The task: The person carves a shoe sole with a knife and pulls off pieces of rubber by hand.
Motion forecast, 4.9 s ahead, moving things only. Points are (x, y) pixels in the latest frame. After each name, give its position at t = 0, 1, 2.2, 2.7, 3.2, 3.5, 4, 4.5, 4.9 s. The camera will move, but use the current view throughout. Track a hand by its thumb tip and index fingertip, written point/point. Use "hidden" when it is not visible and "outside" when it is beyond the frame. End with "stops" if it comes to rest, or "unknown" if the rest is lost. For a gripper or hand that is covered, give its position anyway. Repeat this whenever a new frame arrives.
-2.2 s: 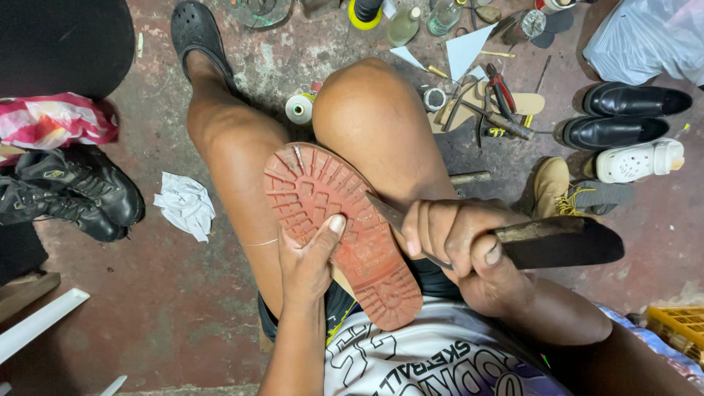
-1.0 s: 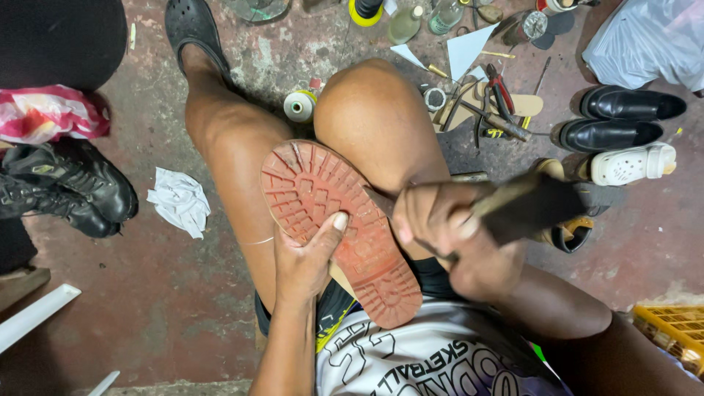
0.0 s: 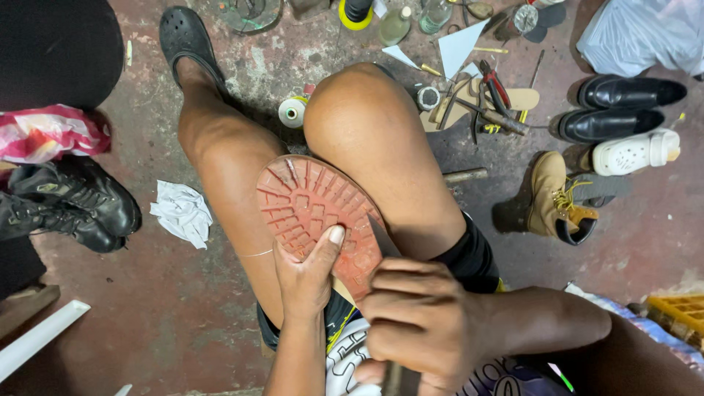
shoe with red rubber sole: (334, 241) (331, 234) (346, 257) (338, 247) (342, 238) (346, 244) stops
curved steel knife: (399, 319) (361, 320) (559, 246) (557, 220) (525, 211) (530, 209) (531, 209) (536, 207) (537, 204)
left hand: (337, 230)/(316, 198) (338, 237)/(316, 209) (336, 218)/(253, 182) (362, 202)/(297, 196) (341, 202)/(297, 185) (337, 221)/(321, 208) (343, 223)/(341, 207) (347, 221)/(336, 202) (330, 217)/(320, 208)
right hand: (359, 380)/(392, 340) (333, 355)/(342, 310) (625, 262)/(542, 259) (590, 215)/(551, 246) (542, 211)/(515, 244) (533, 209)/(515, 244) (542, 200)/(518, 240) (548, 199)/(529, 234) (550, 198)/(529, 232)

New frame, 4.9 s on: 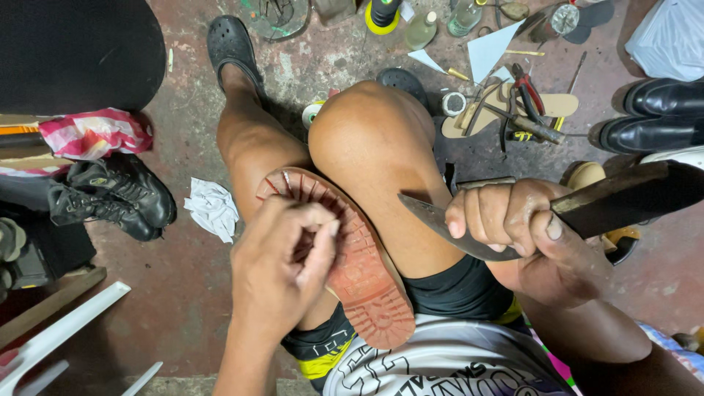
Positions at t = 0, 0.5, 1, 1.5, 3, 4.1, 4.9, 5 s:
shoe with red rubber sole: (343, 254) (339, 253) (329, 251) (326, 251) (325, 258) (315, 250) (330, 254) (335, 253)
curved steel knife: (544, 224) (499, 247) (481, 241) (445, 246) (460, 243) (436, 268) (479, 253) (479, 249)
left hand: (333, 224)/(323, 214) (279, 171)/(278, 153) (281, 170)/(277, 152) (274, 171)/(275, 155) (294, 190)/(262, 158) (286, 191)/(260, 156) (313, 207)/(262, 170) (330, 210)/(269, 169)
right hand: (556, 219)/(536, 253) (516, 235)/(491, 272) (494, 232)/(471, 267) (438, 239)/(438, 279) (464, 231)/(450, 272) (432, 276)/(420, 284) (491, 244)/(463, 267) (496, 240)/(466, 266)

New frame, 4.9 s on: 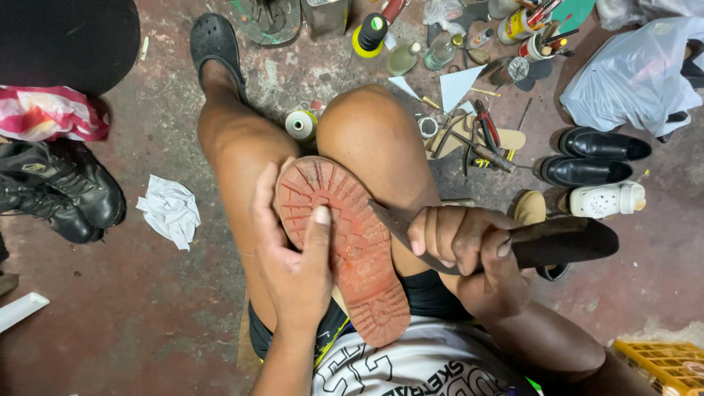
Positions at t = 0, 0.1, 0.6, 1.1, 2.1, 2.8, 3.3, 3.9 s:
curved steel knife: (489, 247) (488, 245) (519, 291) (495, 256) (470, 254) (420, 328) (398, 317) (400, 311)
left hand: (323, 205)/(274, 165) (336, 210)/(278, 165) (343, 205)/(292, 159) (348, 204)/(294, 154) (347, 206)/(295, 159) (355, 211)/(294, 153) stops
right hand: (506, 237)/(469, 263) (508, 234)/(471, 262) (528, 288)/(481, 303) (504, 248)/(482, 273) (477, 260)/(448, 274) (383, 371)/(405, 348) (352, 356)/(384, 327) (355, 348)/(384, 319)

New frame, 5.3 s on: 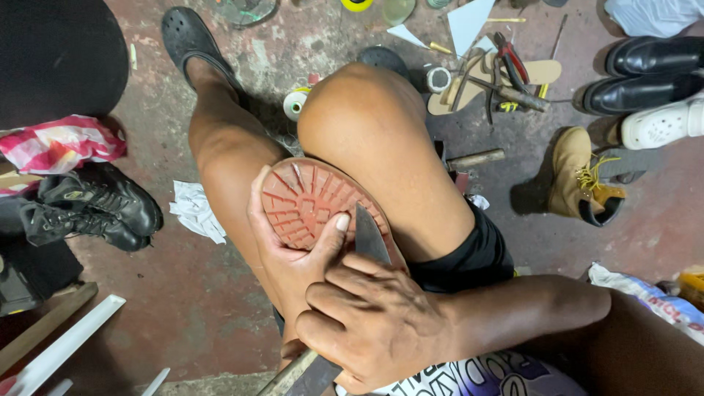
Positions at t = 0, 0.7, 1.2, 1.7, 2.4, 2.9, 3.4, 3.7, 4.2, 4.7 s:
shoe with red rubber sole: (333, 236) (342, 247) stops
curved steel knife: (347, 324) (481, 239) (467, 243) (437, 243) (393, 342) (383, 325) (380, 324) (382, 320) (359, 325) (335, 316)
right hand: (331, 375)/(323, 328) (479, 236)/(463, 265) (459, 234)/(448, 270) (419, 256)/(421, 274) outside/(382, 355) (340, 389)/(367, 342) (339, 392)/(370, 337) (343, 390)/(372, 339) (332, 376)/(333, 322) (333, 346)/(319, 316)

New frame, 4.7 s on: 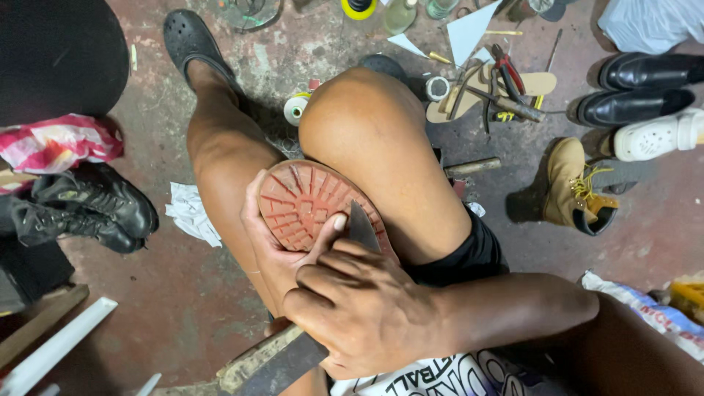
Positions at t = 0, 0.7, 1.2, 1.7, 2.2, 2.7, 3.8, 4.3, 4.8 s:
curved steel knife: (330, 314) (539, 241) (481, 236) (456, 269) (462, 259) (465, 233) (397, 319) (388, 318) (389, 316)
left hand: (336, 208)/(259, 164) (339, 212)/(266, 163) (342, 216)/(269, 164) (343, 215)/(268, 168) (345, 215)/(265, 169) (341, 216)/(269, 167) (349, 217)/(277, 164) stops
right hand: (329, 344)/(314, 313) (555, 249)/(505, 266) (479, 241)/(465, 269) (430, 278)/(432, 282) (451, 274)/(443, 268) (470, 236)/(451, 256) (351, 373)/(390, 342) (338, 375)/(373, 341) (338, 369)/(370, 333)

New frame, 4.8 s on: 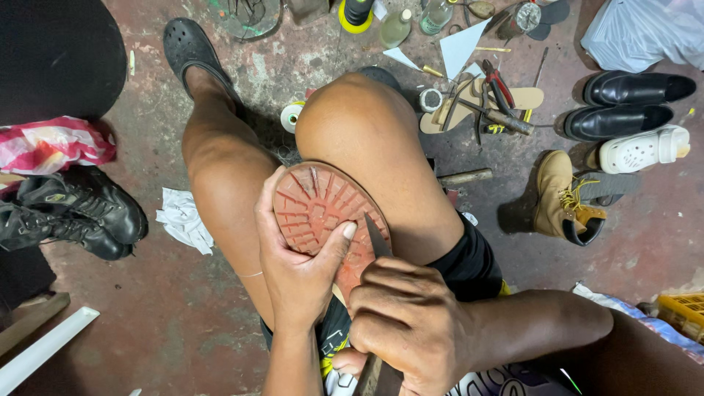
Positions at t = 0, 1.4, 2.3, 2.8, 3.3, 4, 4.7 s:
shoe with red rubber sole: (342, 246) (344, 248) (346, 251) (315, 278) (352, 223) (350, 244) (351, 241)
curved steel knife: (389, 319) (353, 312) (531, 200) hidden hidden (531, 237) (511, 254)
left hand: (351, 223)/(283, 170) (353, 223)/(285, 172) (355, 213)/(344, 197) (280, 216)/(269, 217) (311, 174)/(309, 159) (326, 192)/(320, 159) (323, 190)/(316, 160)
right hand: (338, 370)/(370, 336) (332, 337)/(323, 320) (542, 174)/(513, 223) unknown

